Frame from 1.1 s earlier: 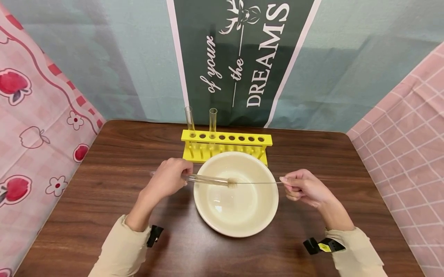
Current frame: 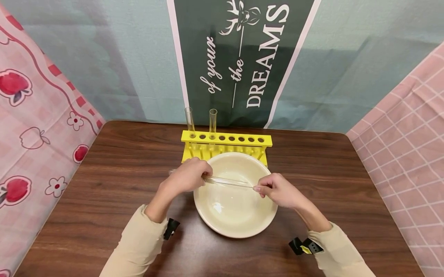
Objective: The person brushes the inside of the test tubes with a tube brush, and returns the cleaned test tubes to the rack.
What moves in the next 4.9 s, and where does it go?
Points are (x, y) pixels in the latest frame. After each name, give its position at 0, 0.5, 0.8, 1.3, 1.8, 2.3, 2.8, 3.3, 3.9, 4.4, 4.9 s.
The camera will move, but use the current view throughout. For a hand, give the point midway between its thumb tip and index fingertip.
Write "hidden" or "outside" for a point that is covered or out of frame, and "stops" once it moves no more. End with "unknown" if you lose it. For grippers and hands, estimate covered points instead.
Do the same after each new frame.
glass test tube: (203, 178) (208, 179) (208, 179) (210, 178) (211, 175) (211, 175) (209, 176) (205, 178) (199, 177) (193, 176) (186, 177)
wire test tube brush: (216, 182) (215, 181) (214, 181) (215, 179) (218, 177) (219, 177) (223, 178) (228, 179) (233, 179) (238, 180) (245, 181)
left hand: (205, 182) (204, 180) (204, 181) (207, 179) (210, 177) (207, 176) (206, 177) (202, 179) (197, 180) (192, 179) (186, 180)
right hand: (264, 196) (261, 197) (259, 195) (264, 191) (269, 189) (271, 187) (274, 187) (276, 187) (286, 187) (294, 187) (301, 190)

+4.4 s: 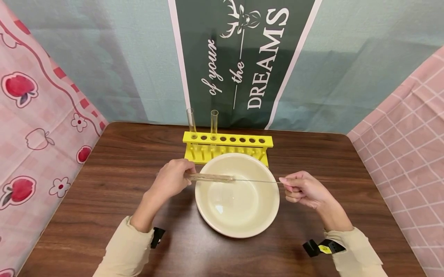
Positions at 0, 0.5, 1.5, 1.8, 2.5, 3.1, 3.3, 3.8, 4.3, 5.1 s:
glass test tube: (195, 176) (187, 177) (182, 176) (181, 176) (171, 176) (175, 178) (177, 179) (178, 180) (191, 180) (207, 186)
wire test tube brush: (239, 180) (246, 182) (254, 183) (256, 182) (265, 184) (261, 185) (261, 186) (260, 188) (247, 188) (228, 190)
left hand: (193, 180) (188, 181) (182, 181) (180, 181) (174, 181) (179, 184) (180, 185) (183, 185) (192, 186) (211, 192)
right hand: (295, 187) (302, 190) (309, 192) (312, 193) (322, 195) (317, 194) (316, 195) (315, 196) (298, 196) (275, 203)

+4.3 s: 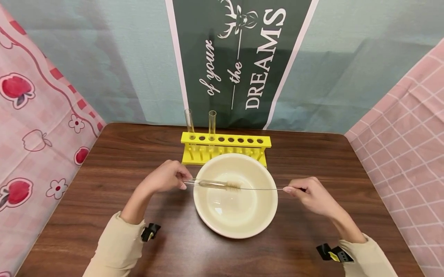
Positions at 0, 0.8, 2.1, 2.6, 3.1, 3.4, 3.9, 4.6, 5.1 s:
glass test tube: (189, 181) (205, 187) (214, 183) (210, 179) (195, 178) (190, 178) (181, 178) (176, 154) (216, 133)
wire test tube brush: (245, 189) (226, 191) (222, 184) (229, 180) (245, 182) (245, 182) (252, 184) (275, 190) (263, 194)
left hand: (190, 187) (209, 193) (213, 185) (208, 179) (195, 183) (190, 183) (180, 182) (179, 158) (218, 139)
right hand: (296, 196) (273, 203) (273, 192) (279, 187) (298, 188) (298, 188) (307, 189) (329, 202) (314, 199)

